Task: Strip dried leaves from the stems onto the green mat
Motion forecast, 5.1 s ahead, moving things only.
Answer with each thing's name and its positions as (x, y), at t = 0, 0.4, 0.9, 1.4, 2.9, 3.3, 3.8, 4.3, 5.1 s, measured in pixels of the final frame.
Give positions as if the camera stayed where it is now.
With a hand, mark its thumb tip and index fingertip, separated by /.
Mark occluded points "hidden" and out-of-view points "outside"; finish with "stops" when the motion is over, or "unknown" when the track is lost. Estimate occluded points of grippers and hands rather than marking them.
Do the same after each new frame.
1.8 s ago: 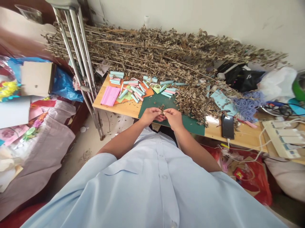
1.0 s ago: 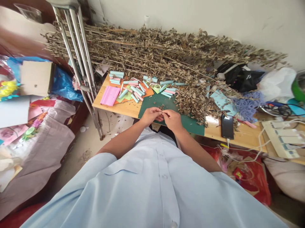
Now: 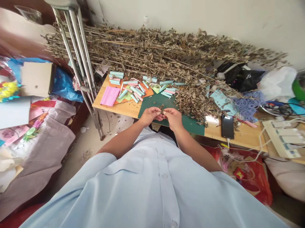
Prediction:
left hand: (162, 113)/(161, 112) (162, 112)/(160, 111) (164, 113)/(163, 112) (163, 113)/(162, 112) (163, 113)/(161, 113) (161, 113)/(160, 112) (161, 112)/(159, 112) (158, 109)/(163, 108) (155, 113)/(159, 110)

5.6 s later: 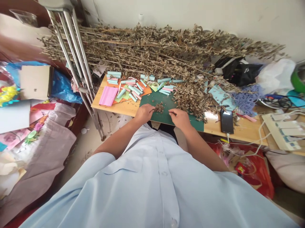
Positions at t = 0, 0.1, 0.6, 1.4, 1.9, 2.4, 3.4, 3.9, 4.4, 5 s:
left hand: (153, 110)/(156, 109) (153, 113)/(156, 112) (158, 124)/(160, 125) (153, 111)/(156, 108) (152, 105)/(156, 103) (152, 103)/(156, 101) (165, 112)/(166, 110) (174, 111)/(175, 106) (172, 114)/(175, 105) (174, 114)/(176, 112)
right hand: (171, 113)/(168, 111) (171, 116)/(168, 113) (170, 118)/(166, 115) (172, 121)/(166, 120) (168, 121)/(162, 118) (172, 118)/(168, 116) (178, 114)/(177, 107) (187, 106)/(183, 103) (179, 114)/(179, 107) (180, 112)/(177, 112)

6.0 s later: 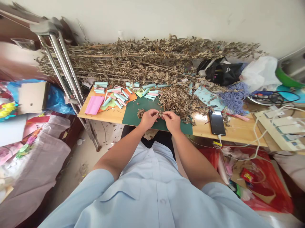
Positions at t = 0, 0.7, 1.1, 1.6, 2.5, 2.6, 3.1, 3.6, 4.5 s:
right hand: (163, 114)/(163, 114) (163, 114)/(164, 113) (165, 113)/(165, 112) (162, 116)/(160, 113) (157, 130)/(157, 126) (158, 128)/(158, 123) (162, 113)/(163, 111) (164, 113)/(164, 112) (161, 115)/(163, 114)

